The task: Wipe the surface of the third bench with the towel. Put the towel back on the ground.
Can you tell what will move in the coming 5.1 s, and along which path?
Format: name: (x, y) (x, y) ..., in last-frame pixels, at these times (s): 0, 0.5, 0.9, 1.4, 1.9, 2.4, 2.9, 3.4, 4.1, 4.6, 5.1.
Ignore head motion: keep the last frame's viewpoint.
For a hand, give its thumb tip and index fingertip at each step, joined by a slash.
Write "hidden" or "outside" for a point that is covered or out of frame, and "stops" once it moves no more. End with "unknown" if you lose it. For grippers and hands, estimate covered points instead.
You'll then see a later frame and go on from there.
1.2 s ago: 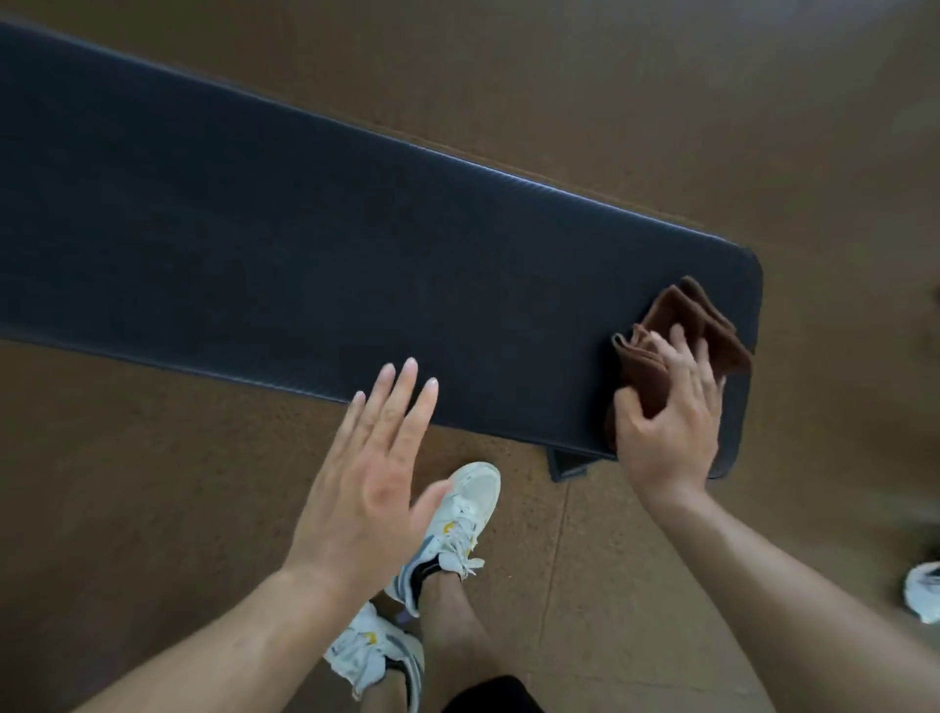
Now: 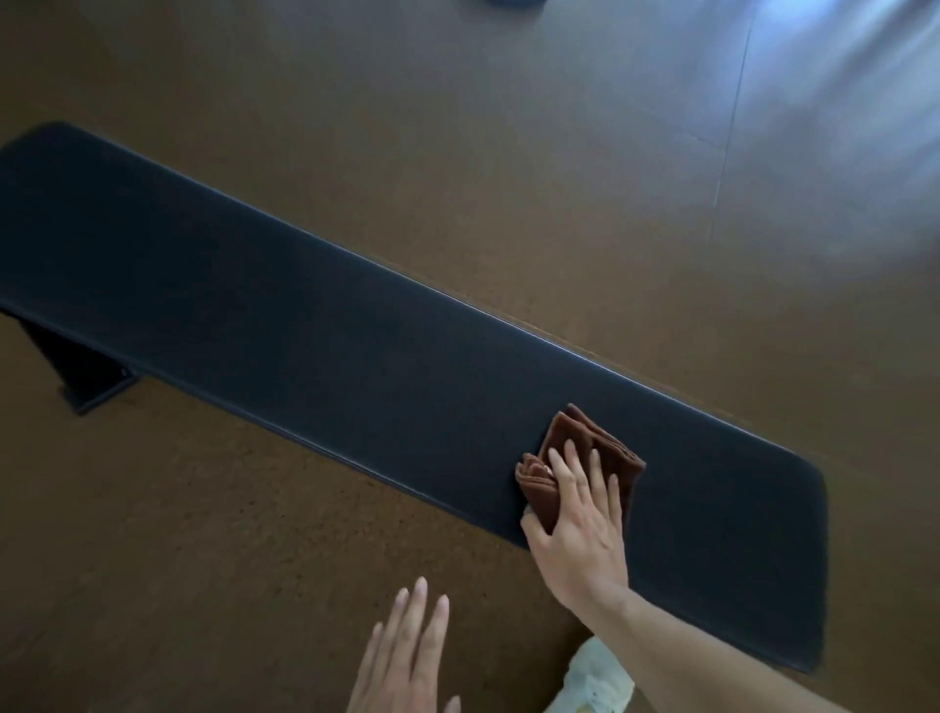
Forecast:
brown towel: (580, 463) (584, 468) (716, 442) (715, 557) (741, 448) (359, 404) (356, 293) (166, 184) outside outside hidden
left hand: (480, 666)/(448, 558) (587, 681)/(548, 535) (612, 523)/(571, 419) (606, 525)/(546, 416) (608, 522)/(550, 413) (292, 460)/(261, 408) (114, 399)/(102, 356) (52, 293)/(41, 268) outside unknown
right hand: (525, 500)/(554, 440) (558, 530)/(548, 465) (700, 489)/(693, 434) (697, 629)/(679, 554) (692, 448)/(715, 423) (319, 470)/(319, 412) (324, 314)/(357, 286) (128, 212)/(158, 184) outside unknown

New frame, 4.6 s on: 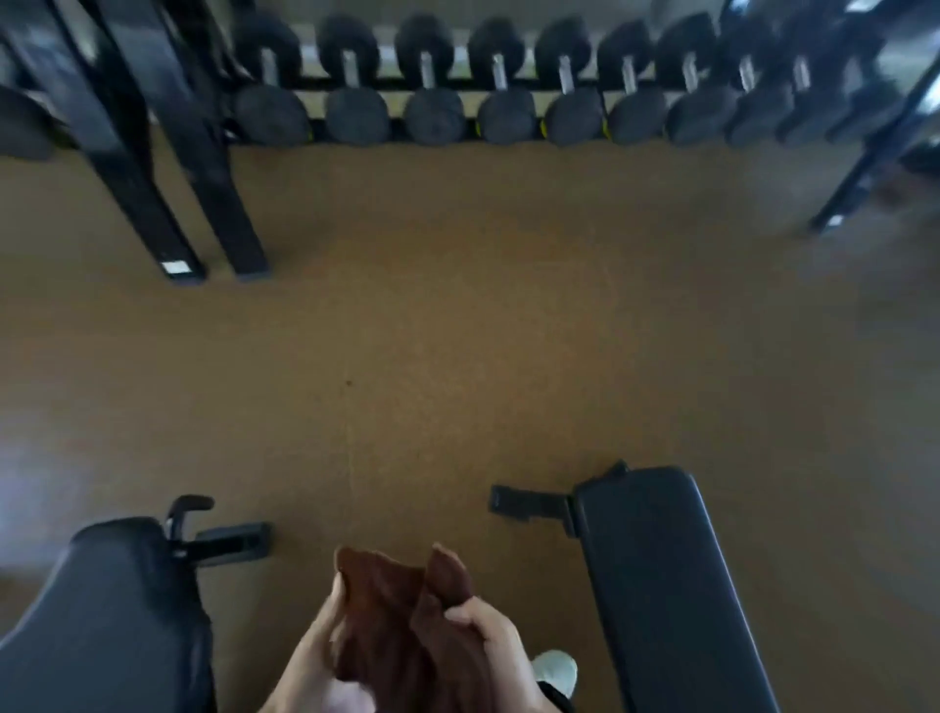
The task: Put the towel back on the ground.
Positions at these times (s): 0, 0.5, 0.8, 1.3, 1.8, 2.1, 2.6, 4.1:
brown towel: (499, 529) (250, 433) (185, 221) outside outside outside outside outside

